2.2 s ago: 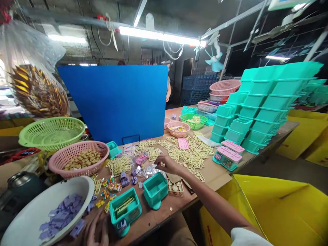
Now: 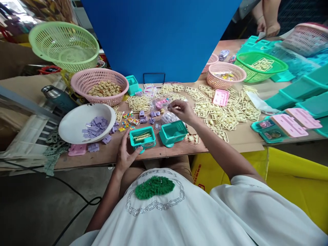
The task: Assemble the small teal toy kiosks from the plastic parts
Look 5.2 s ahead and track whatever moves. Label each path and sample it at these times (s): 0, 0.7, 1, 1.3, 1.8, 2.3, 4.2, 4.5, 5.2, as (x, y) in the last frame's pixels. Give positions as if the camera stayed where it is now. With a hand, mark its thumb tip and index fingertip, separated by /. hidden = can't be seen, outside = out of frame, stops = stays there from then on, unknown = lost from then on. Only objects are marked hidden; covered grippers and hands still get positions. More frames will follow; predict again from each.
pink kiosk roof: (221, 98) (221, 98) (221, 98) (221, 98) (221, 98) (221, 98) hidden (211, 88) (137, 129)
left hand: (141, 146)/(130, 130) (132, 144)/(124, 132) (138, 139)/(131, 127) (136, 131)/(132, 123) (138, 143)/(131, 129) (128, 140)/(125, 132) (126, 139)/(127, 135) (125, 138)/(125, 134) (125, 137)/(125, 130)
right hand: (167, 109)/(168, 109) (170, 112)/(168, 110) (164, 116)/(162, 115) (166, 118)/(164, 119) (159, 125)/(156, 126) (154, 127)/(152, 128) unknown

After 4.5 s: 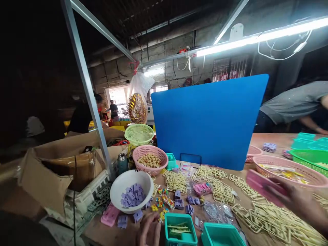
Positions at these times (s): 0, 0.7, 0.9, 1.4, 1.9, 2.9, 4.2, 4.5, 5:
teal toy kiosk body: (180, 231) (180, 231) (180, 231) (180, 231) (180, 231) (179, 238) (179, 233) stops
pink kiosk roof: (265, 187) (171, 216) (174, 219) (179, 213) (165, 200) (193, 200) (199, 208) (199, 208) (201, 206)
left hand: (158, 221)/(157, 214) (164, 216)/(162, 208) (164, 215)/(166, 209) (162, 206)/(164, 199) (164, 211)/(164, 206) outside/(168, 219) (171, 231)/(174, 235) (170, 228)/(173, 234) (170, 224)/(172, 228)
right hand: (257, 182)/(257, 181) (177, 207)/(177, 206) (177, 204)/(178, 203) (176, 234)/(170, 200) (174, 211)/(174, 181) (192, 213)/(188, 186) (201, 229)/(195, 195) (200, 230)/(195, 196) (203, 228)/(198, 195)

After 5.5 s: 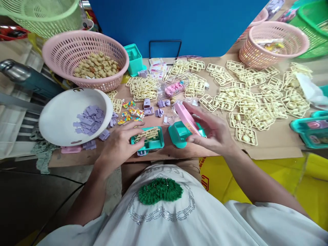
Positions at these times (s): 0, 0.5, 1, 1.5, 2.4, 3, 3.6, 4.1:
teal toy kiosk body: (149, 140) (149, 140) (149, 140) (149, 153) (148, 139) (148, 139) (147, 146) (145, 146)
pink kiosk roof: (187, 118) (196, 119) (196, 121) (151, 143) (142, 157) (141, 160) (149, 135) (146, 136)
left hand: (144, 135)/(146, 136) (142, 133)/(145, 132) (143, 136)/(145, 135) (143, 143)/(147, 131) (141, 158)/(147, 157) (132, 159)/(139, 153) (129, 140)/(137, 128) (130, 140)/(139, 129)
right hand: (183, 142)/(180, 103) (191, 142)/(190, 101) (191, 144)/(192, 103) (151, 165)/(140, 126) (139, 102)/(136, 100) (145, 146)/(136, 138) (147, 148)/(137, 124) (146, 146)/(135, 124)

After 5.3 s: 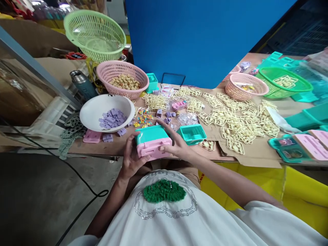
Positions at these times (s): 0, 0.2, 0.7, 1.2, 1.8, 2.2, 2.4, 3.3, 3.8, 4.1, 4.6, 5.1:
teal toy kiosk body: (153, 136) (152, 138) (154, 146) (154, 142) (160, 145) (194, 134) (168, 158) (153, 142) (155, 138) (155, 139) stops
pink kiosk roof: (155, 149) (154, 142) (153, 132) (152, 129) (162, 131) (206, 121) (171, 141) hidden hidden hidden hidden hidden
small pink toy piece: hidden hidden hidden hidden hidden hidden hidden hidden hidden hidden (173, 111) (152, 129)
left hand: (150, 156)/(139, 134) (149, 144)/(143, 134) (151, 145)/(148, 131) (149, 146)/(148, 136) (147, 140)/(147, 130) (159, 138)/(155, 123) (166, 167)/(158, 130) (154, 149)/(140, 129) (156, 146)/(142, 127) (155, 145)/(142, 127) (157, 133)/(157, 127) (152, 132)/(151, 129)
right hand: (158, 149)/(154, 119) (156, 135)/(152, 124) (156, 137)/(152, 126) (159, 128)/(151, 124) (161, 142)/(158, 121) (206, 127)/(197, 113) (176, 155)/(164, 132) (161, 75)/(163, 75) (182, 103)/(179, 102) (179, 102)/(177, 102) (172, 108)/(172, 108) (152, 131)/(153, 136)

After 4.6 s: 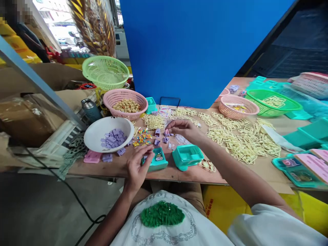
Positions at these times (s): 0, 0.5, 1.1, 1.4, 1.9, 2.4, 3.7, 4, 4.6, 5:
teal toy kiosk body: (156, 159) (156, 159) (152, 158) (151, 161) (152, 166) (157, 166) (161, 168) (160, 168) (159, 168) (155, 167)
pink kiosk roof: hidden hidden hidden (142, 154) (153, 156) (164, 157) (166, 156) (163, 155) (161, 154) (156, 154)
small pink toy piece: (167, 133) (148, 150) (150, 151) (153, 158) (156, 164) (162, 164) (162, 167) (161, 165) (161, 164) (157, 164)
left hand: (152, 154)/(153, 148) (147, 154)/(148, 150) (153, 166)/(141, 146) (157, 170)/(143, 152) (156, 172)/(149, 153) (160, 172)/(155, 153) (164, 173)/(159, 157) (162, 172)/(157, 155) (164, 172)/(158, 154) (158, 172)/(151, 154)
right hand: (166, 131)/(167, 130) (148, 153)/(148, 157) (149, 152)/(151, 155) (154, 157)/(156, 160) (159, 163)/(161, 167) (165, 164)/(166, 167) (167, 167)/(165, 173) (165, 164)/(164, 169) (164, 166)/(166, 173) (162, 164)/(163, 170)

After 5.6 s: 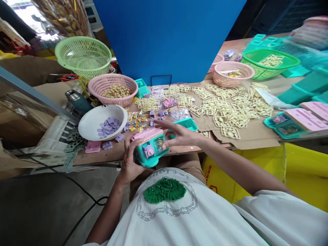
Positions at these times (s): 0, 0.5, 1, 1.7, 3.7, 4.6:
teal toy kiosk body: (153, 150) (248, 113) (276, 128) (278, 128) hidden hidden
teal toy kiosk body: (186, 126) (186, 126) (186, 126) (177, 140) (135, 141) (135, 141)
pink kiosk roof: (147, 135) (270, 97) (294, 122) (299, 120) hidden hidden
small pink toy piece: (149, 150) (226, 115) hidden hidden hidden hidden
small purple plastic piece: hidden hidden hidden hidden (119, 139) (104, 150)
right hand: (159, 145)/(152, 124) (234, 125)/(243, 97) (272, 123)/(302, 120) (181, 138)/(179, 140) (114, 120)/(114, 121) unknown

